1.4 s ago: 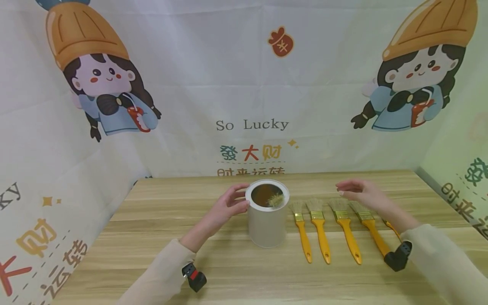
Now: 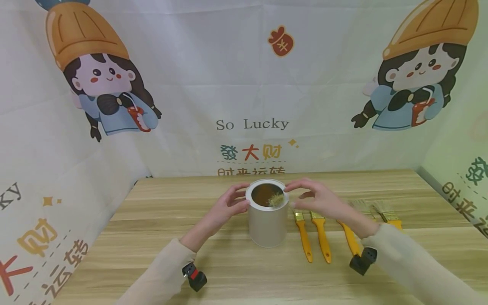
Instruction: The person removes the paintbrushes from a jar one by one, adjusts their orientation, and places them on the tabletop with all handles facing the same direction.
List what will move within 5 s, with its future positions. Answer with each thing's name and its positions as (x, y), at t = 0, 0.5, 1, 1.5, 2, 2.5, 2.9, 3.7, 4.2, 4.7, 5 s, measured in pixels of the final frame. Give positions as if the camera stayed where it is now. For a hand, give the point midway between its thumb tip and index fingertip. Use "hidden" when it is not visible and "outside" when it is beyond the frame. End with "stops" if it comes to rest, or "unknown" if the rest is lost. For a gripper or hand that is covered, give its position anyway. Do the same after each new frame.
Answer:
narrow yellow-handled paintbrush: (271, 199) (271, 199) (270, 200) (272, 197) (275, 193) (279, 191) (283, 186) (298, 169) (311, 163) (325, 165) (335, 171)
right hand: (279, 195) (271, 195) (268, 198) (269, 191) (272, 181) (278, 176) (285, 168) (308, 148) (322, 142) (332, 143) (337, 147)

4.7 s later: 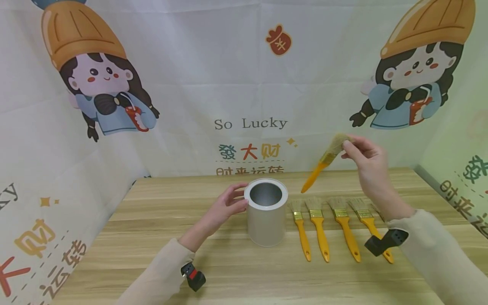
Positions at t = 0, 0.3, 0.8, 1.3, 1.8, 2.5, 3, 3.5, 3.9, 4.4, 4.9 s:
narrow yellow-handled paintbrush: (323, 164) (333, 170) (346, 186) (360, 205) (375, 217) (405, 217) (414, 217) (418, 217) (417, 220) (415, 222) hidden
right hand: (330, 142) (335, 146) (338, 157) (339, 168) (348, 180) (371, 184) (380, 185) (385, 188) (387, 191) (388, 197) unknown

